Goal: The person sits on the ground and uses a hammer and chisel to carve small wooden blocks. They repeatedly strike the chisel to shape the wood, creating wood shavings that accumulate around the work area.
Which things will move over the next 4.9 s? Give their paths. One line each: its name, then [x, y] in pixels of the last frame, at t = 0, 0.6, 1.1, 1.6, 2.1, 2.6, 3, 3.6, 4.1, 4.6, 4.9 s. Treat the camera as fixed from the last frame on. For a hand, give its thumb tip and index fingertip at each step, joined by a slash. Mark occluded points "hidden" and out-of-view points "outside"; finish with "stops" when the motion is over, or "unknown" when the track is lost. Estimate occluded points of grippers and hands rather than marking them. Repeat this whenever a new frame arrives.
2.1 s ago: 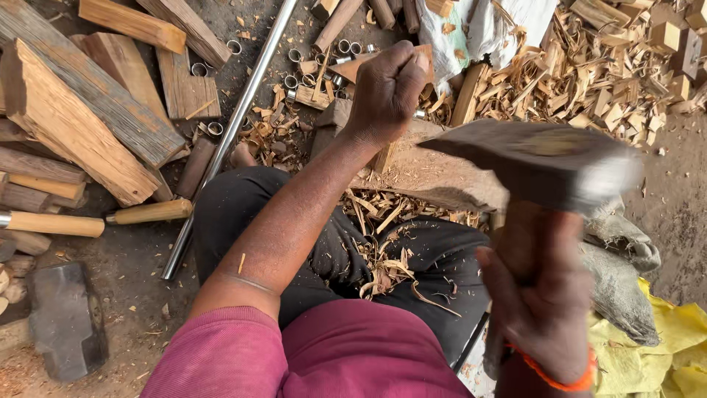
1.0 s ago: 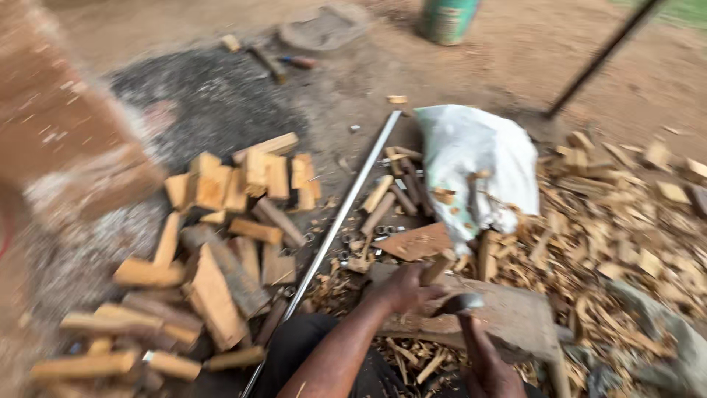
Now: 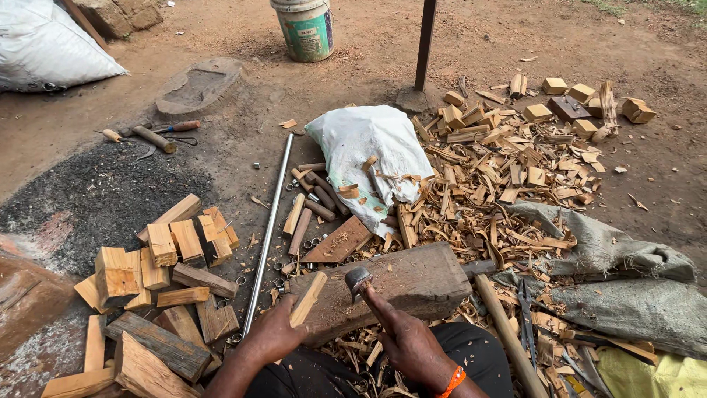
steel adze with wooden handle: [367, 295] [373, 295] [399, 301] [408, 303] stops
short hewn wooden stick: [307, 300] [321, 277] [326, 265] [324, 266] [326, 273] [321, 271] [324, 273] [291, 201] [330, 255] [341, 265] [338, 270]
left hand: [306, 331]/[293, 296] [328, 263]/[317, 249] [307, 238]/[330, 236] [312, 242]/[324, 234] [320, 238]/[329, 237] [303, 234]/[327, 242] [305, 237]/[329, 243] [293, 239]/[288, 230] [343, 257]/[350, 239] [329, 238]/[353, 239] [333, 244]/[341, 238]
right hand: [381, 338]/[372, 288] [387, 340]/[377, 288] [408, 345]/[402, 289] [417, 347]/[412, 289] [416, 347]/[414, 289] [415, 349]/[414, 289] [412, 349]/[406, 291] [417, 350]/[413, 291] stops

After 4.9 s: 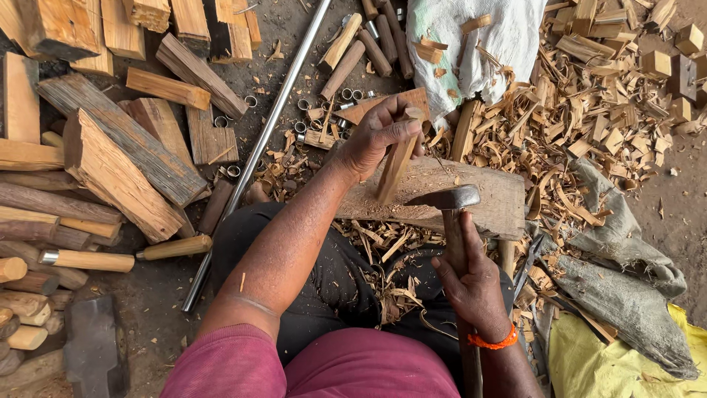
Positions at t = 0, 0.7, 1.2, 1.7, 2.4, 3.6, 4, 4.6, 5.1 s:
steel adze with wooden handle: [452, 221] [451, 205] [459, 193] [463, 187] [632, 235] [439, 193] [513, 223] [435, 197] [443, 186]
short hewn wooden stick: [398, 156] [388, 168] [393, 168] [393, 170] [396, 172] [390, 160] [392, 162] [389, 156] [396, 152]
left hand: [414, 125]/[415, 116] [402, 116]/[408, 144] [409, 121]/[409, 147] [411, 127]/[411, 150] [413, 124]/[413, 147] [403, 107]/[400, 129] [404, 114]/[402, 131] [395, 99]/[404, 123] [405, 92]/[416, 114]
right hand: [435, 263]/[468, 212] [447, 262]/[467, 204] [450, 251]/[480, 174] [457, 253]/[486, 176] [538, 286]/[616, 220] [462, 254]/[481, 193] [469, 253]/[519, 184] [430, 241]/[454, 189] [423, 210]/[446, 163]

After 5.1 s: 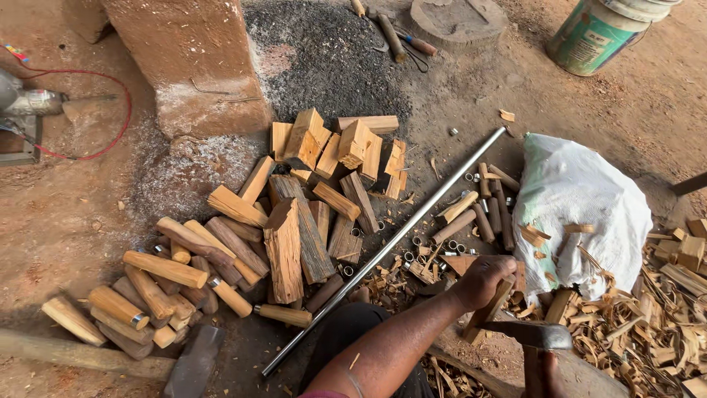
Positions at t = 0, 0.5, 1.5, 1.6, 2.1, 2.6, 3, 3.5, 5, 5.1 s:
steel adze with wooden handle: [534, 359] [541, 362] [537, 366] [536, 367] [547, 367] [554, 365] [536, 376] outside [536, 378] [501, 370]
left hand: [510, 261]/[515, 282] [512, 260]/[520, 285] [510, 262]/[516, 287] [510, 261]/[516, 288] [520, 266]/[524, 291] [525, 263]/[533, 287] [512, 267]/[517, 291] [507, 275]/[508, 298] [500, 264]/[503, 288] [504, 263]/[505, 286]
right hand: [506, 377]/[540, 337] [516, 387]/[552, 347] outside/[560, 365] outside/[558, 364] outside/[568, 363] outside/[580, 361] outside/[557, 365] outside/[593, 352] [525, 397]/[538, 349] outside/[520, 359]

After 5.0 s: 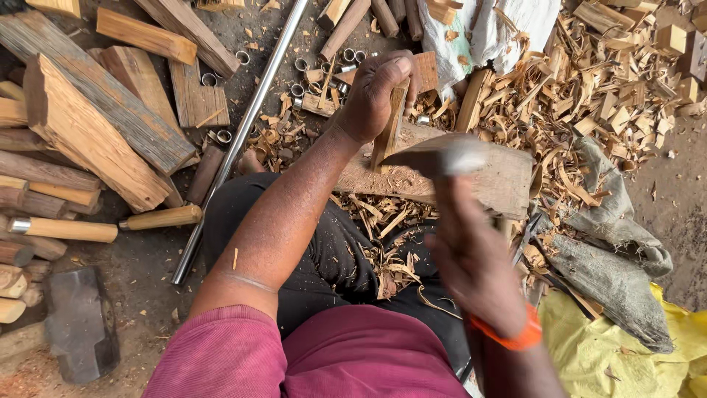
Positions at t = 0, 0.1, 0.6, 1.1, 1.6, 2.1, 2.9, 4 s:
steel adze with wooden handle: [449, 190] [417, 186] [540, 185] [520, 175] [596, 167] [591, 181] [444, 171] [471, 171]
short hewn wooden stick: [390, 124] [390, 128] [390, 136] [396, 142] [394, 139] [394, 137] [394, 134] [391, 132]
left hand: [401, 65]/[410, 95] [404, 62]/[411, 93] [411, 84]/[410, 106] [419, 87]/[414, 109] [416, 85]/[409, 109] [417, 82]/[407, 103] [418, 81]/[408, 102] [413, 65]/[414, 92]
right hand: [438, 217]/[450, 157] [413, 235]/[434, 170] [496, 244]/[567, 159] [490, 247]/[546, 168] [532, 236]/[632, 148] [528, 243]/[600, 170] [466, 231]/[500, 160] [452, 231]/[491, 162]

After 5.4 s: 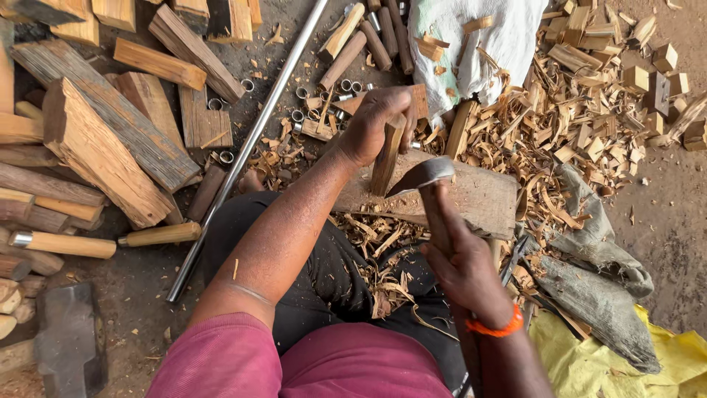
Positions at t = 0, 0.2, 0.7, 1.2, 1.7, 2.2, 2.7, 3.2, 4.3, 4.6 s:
steel adze with wooden handle: [429, 198] [549, 200] [633, 219] [536, 201] [560, 209] [534, 212] [510, 214] [502, 227] [454, 203] [461, 208]
short hewn wooden stick: [387, 156] [389, 161] [394, 160] [393, 158] [394, 158] [392, 157] [392, 156] [393, 156] [387, 155] [410, 86]
left hand: [407, 104]/[406, 126] [409, 111]/[403, 132] [417, 109]/[412, 129] [415, 104]/[408, 125] [414, 105]/[410, 124] [412, 99]/[408, 121] [406, 93]/[407, 117] [406, 93]/[400, 112] [406, 103]/[403, 101] [376, 69]/[366, 65]
right hand: [432, 255]/[447, 198] [485, 246]/[563, 160] [541, 257]/[564, 234] [497, 259]/[574, 184] [514, 260]/[602, 188] [491, 263]/[563, 192] [477, 255]/[544, 190] [471, 264]/[526, 204] [446, 252]/[473, 201] [441, 246]/[474, 199]

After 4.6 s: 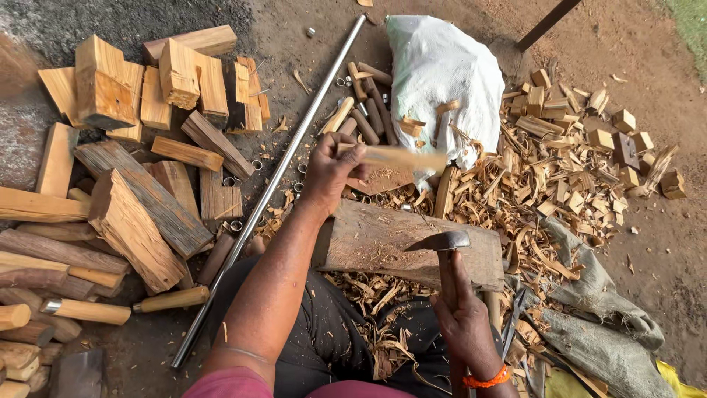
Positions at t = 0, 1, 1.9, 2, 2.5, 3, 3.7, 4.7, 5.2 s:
steel adze with wooden handle: [446, 261] [447, 261] [448, 263] [448, 263] [446, 261] [490, 261] stops
short hewn wooden stick: [392, 158] [380, 210] [377, 210] [376, 210] [374, 215] [360, 198] [354, 191] [345, 179] [350, 185]
left hand: [362, 147]/[355, 144] [387, 164]/[403, 170] [380, 159]/[404, 166] [380, 159]/[404, 166] [405, 190]/[408, 191] [369, 151]/[381, 157] [346, 135]/[359, 140] [323, 127]/[338, 130] [339, 133]/[351, 140]
right hand: [437, 301]/[462, 252] [436, 297]/[461, 252] [436, 300]/[462, 253] [436, 300]/[462, 253] [434, 298]/[459, 249] [481, 285]/[501, 263] [352, 306]/[366, 254] [411, 328]/[412, 304] [387, 311]/[384, 284]

